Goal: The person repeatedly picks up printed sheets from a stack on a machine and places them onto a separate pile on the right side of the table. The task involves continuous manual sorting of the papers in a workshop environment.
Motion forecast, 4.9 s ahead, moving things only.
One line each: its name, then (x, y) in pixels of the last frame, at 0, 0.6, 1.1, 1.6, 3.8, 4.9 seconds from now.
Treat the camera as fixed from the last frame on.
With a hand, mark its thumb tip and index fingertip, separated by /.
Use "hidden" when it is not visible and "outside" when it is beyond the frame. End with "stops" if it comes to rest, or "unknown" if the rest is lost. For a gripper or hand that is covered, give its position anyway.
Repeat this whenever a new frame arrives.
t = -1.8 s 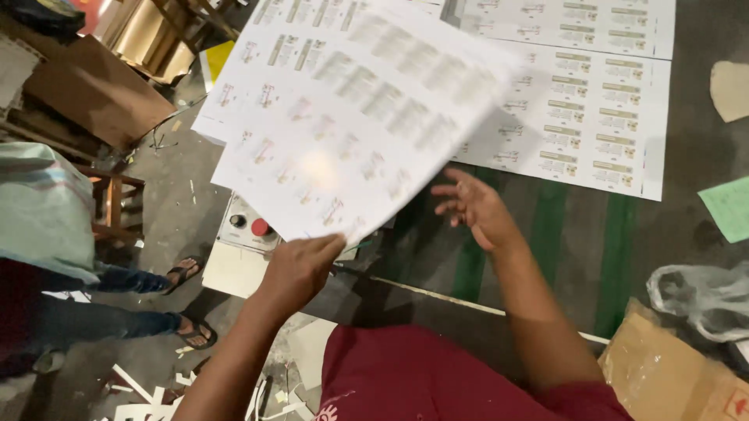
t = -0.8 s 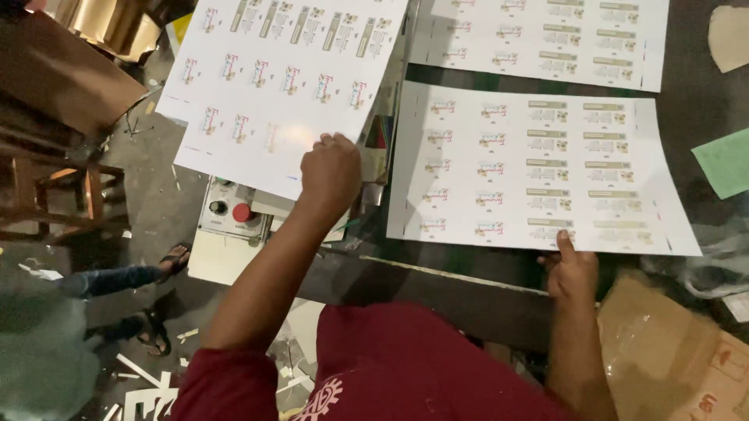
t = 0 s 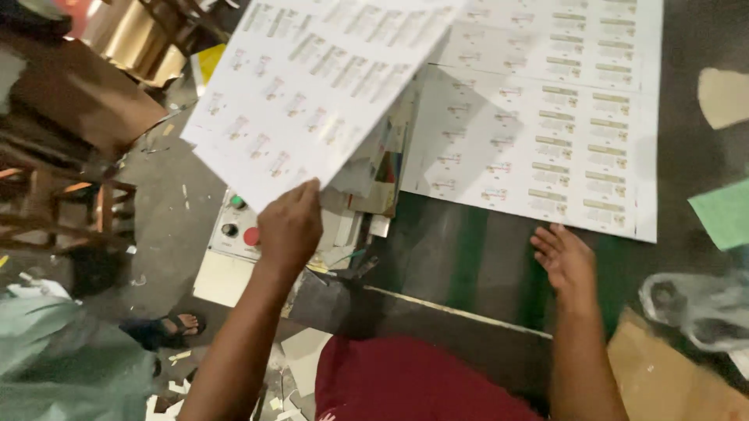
white printed sheet: (322, 82) (425, 156) (477, 185) (514, 205) (534, 97) hidden
white printed sheet: hidden (291, 55) (291, 55) (291, 82) (525, 226) (555, 132)
white printed sheet: hidden hidden hidden hidden (275, 85) (420, 142)
left hand: (312, 199)/(316, 184) (370, 263)/(367, 239) (373, 175)/(327, 140) (347, 175)/(342, 175) (336, 175)/(335, 178) (336, 272)/(347, 249)
right hand: (559, 228)/(549, 226) (512, 211)/(506, 199) unknown

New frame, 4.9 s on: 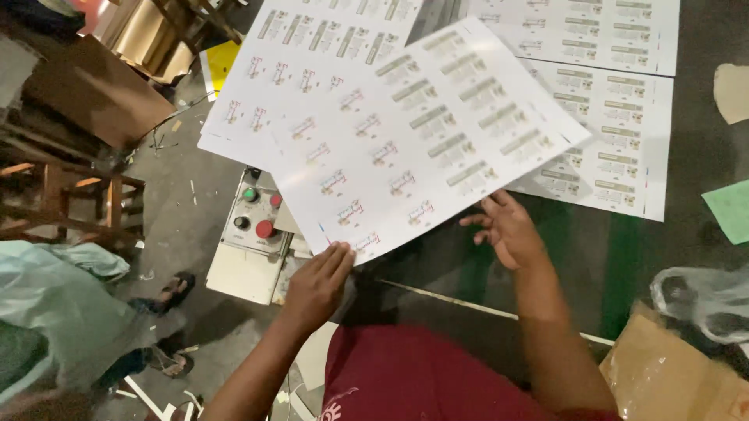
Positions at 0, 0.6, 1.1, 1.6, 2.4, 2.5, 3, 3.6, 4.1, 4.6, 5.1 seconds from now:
white printed sheet: (415, 140) (400, 184) (528, 230) (555, 204) (553, 98) stops
white printed sheet: (316, 53) (316, 53) (316, 53) (306, 78) (330, 63) (340, 69) (425, 140) (548, 219) (544, 163) (564, 49) (564, 49)
white printed sheet: hidden hidden hidden hidden hidden hidden (302, 50) (331, 62) (308, 73) (345, 88) (495, 155)
left hand: (338, 272)/(348, 249) (346, 260)/(345, 246) (365, 169)/(333, 139) (331, 162)/(330, 165) (331, 189)/(337, 182) (335, 198)/(340, 189) (345, 264)/(352, 245) (379, 169)/(355, 151) (336, 153)/(335, 156) (351, 220)/(354, 201) (370, 246)/(372, 219)
right hand: (485, 207)/(478, 192) (510, 211)/(505, 204) (586, 297)/(587, 290) (593, 275)/(593, 269) (536, 221)/(528, 215) (528, 220)/(520, 213) (511, 206)/(504, 200) (607, 273)/(594, 261) (587, 236)/(582, 230) (506, 231)/(499, 223) (545, 233)/(543, 225)

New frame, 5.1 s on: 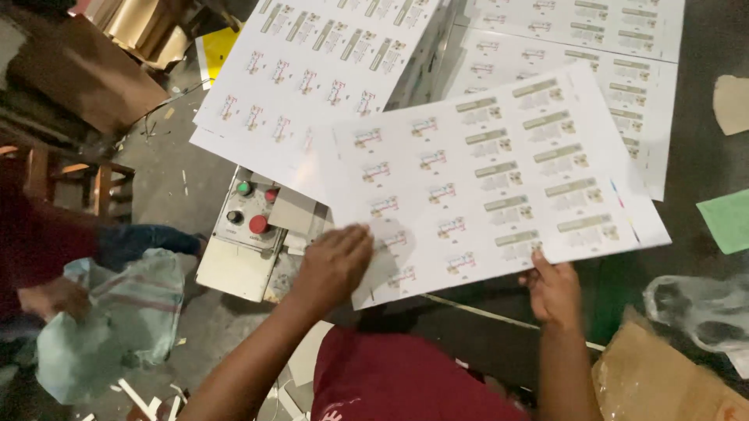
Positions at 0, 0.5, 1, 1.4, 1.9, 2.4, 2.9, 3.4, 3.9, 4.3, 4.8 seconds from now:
white printed sheet: (491, 187) (537, 242) (562, 209) (529, 191) (529, 191) (529, 191) (529, 191) (529, 191) (529, 191) (529, 191) hidden
white printed sheet: (310, 70) (303, 88) (313, 86) (363, 126) (467, 207) (543, 267) (529, 235) (540, 212) (507, 168) (556, 152) (576, 69)
white printed sheet: hidden hidden hidden (288, 87) (288, 87) (288, 87) (296, 95) (310, 41) (270, 74) (315, 57) (171, 189)
left hand: (363, 264)/(366, 237) (329, 180)/(327, 183) (318, 176)/(318, 179) (317, 254)/(321, 238) (359, 290)/(360, 269) (355, 192)/(320, 165) (332, 186)/(331, 190) (335, 198)/(323, 203) (349, 197)/(344, 191) (328, 208)/(330, 205) (363, 263)/(362, 241)
right hand: (535, 255)/(533, 246) (564, 307)/(566, 299) (563, 263)/(556, 258) (502, 270)/(497, 259) (523, 271)/(520, 262) (573, 337)/(576, 328) (543, 295)/(535, 308) (537, 137)/(563, 121) (533, 210)/(557, 196) (516, 196)/(541, 178) (489, 174)/(472, 169)

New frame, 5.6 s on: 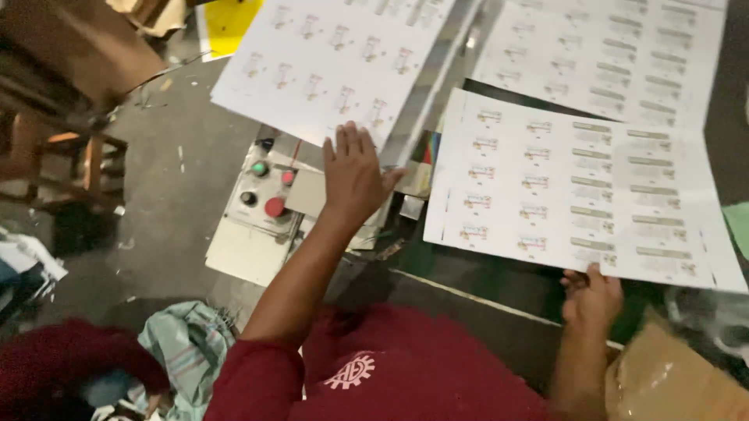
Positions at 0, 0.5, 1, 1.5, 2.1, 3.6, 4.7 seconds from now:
white printed sheet: (573, 187) (597, 167) (724, 107) (724, 107) (724, 107) hidden hidden
white printed sheet: (345, 41) (351, 41) (420, 99) (486, 174) (571, 210) (627, 41) hidden
white printed sheet: hidden hidden (413, 18) (413, 18) (368, 24) (605, 153) (605, 153)
white printed sheet: hidden hidden hidden hidden hidden (404, 109) (577, 225)
left hand: (398, 169)/(364, 132) (355, 149)/(355, 152) (383, 239)/(395, 223) (359, 263)/(363, 241) (383, 140)/(352, 120) (390, 235)/(395, 225) (395, 171)/(369, 134)
right hand: (596, 264)/(598, 254) (577, 235)/(571, 232) (511, 219)/(502, 207) (537, 234)/(532, 230) (592, 285)/(588, 279) (490, 203)/(477, 190) (590, 261)/(587, 245)

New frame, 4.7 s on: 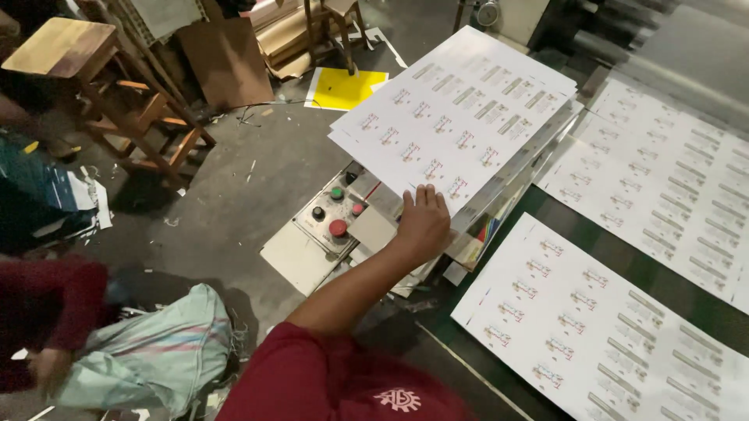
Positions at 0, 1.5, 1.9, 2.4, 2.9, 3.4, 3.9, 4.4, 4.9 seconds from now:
white printed sheet: (609, 333) (708, 235) (708, 235) (708, 235) (708, 235) (708, 235) hidden hidden hidden
white printed sheet: (454, 117) (542, 195) (539, 213) (654, 301) (689, 277) (727, 216) stops
white printed sheet: hidden (471, 93) (471, 93) (471, 93) (476, 111) (481, 110) (538, 124) (548, 219) (645, 301)
left hand: (451, 230)/(439, 191) (405, 270)/(421, 257) (387, 272)/(411, 265) (461, 220)/(449, 189) (447, 201)/(438, 203) (445, 193)/(445, 192) (453, 238)/(472, 228) (430, 318)/(440, 299) (472, 225)/(450, 180)
right hand: (607, 379)/(606, 362) (589, 280)/(573, 268) (583, 298)/(569, 290) (635, 408)/(637, 398) (637, 361)/(629, 358) (608, 347)/(598, 339) (544, 270)/(533, 259) (578, 293)/(568, 289) (659, 420)/(670, 406)

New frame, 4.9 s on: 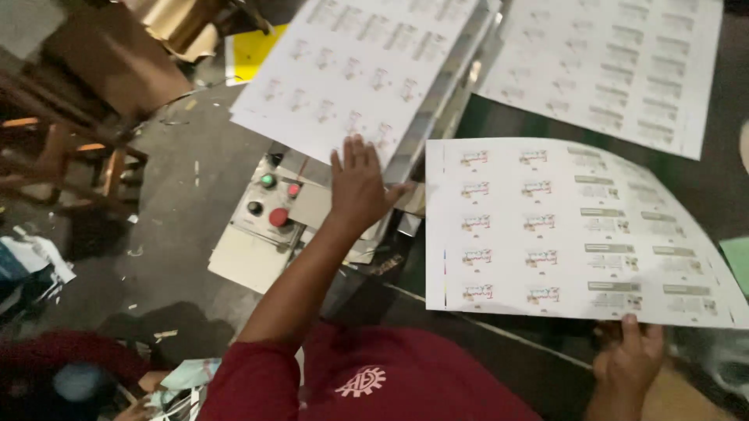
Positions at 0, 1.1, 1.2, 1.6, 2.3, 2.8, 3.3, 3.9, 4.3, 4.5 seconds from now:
white printed sheet: (573, 232) (614, 143) (614, 143) (614, 143) (614, 143) (614, 143) (614, 143) hidden hidden hidden
white printed sheet: (357, 58) (389, 74) (384, 72) (470, 158) (607, 238) (590, 181) (599, 152) stops
white printed sheet: hidden hidden hidden (361, 52) (361, 52) (357, 72) (368, 53) (450, 102) (531, 187) (563, 219)
left hand: (407, 188)/(373, 148) (376, 181)/(379, 180) (382, 194)/(385, 190) (364, 265)/(373, 245) (401, 175)/(371, 146) (371, 176)/(368, 179) (380, 165)/(378, 167) (377, 262)/(381, 243) (381, 259)/(378, 231) (376, 203)/(369, 182)
right hand: (628, 322)/(637, 306) (573, 256)/(557, 255) (541, 244)/(527, 243) (529, 206)/(516, 200) (613, 316)/(618, 304) (580, 249)/(568, 246) (547, 262)/(533, 257) (512, 199)/(497, 191) (562, 259)/(560, 241) (589, 294)/(593, 279)

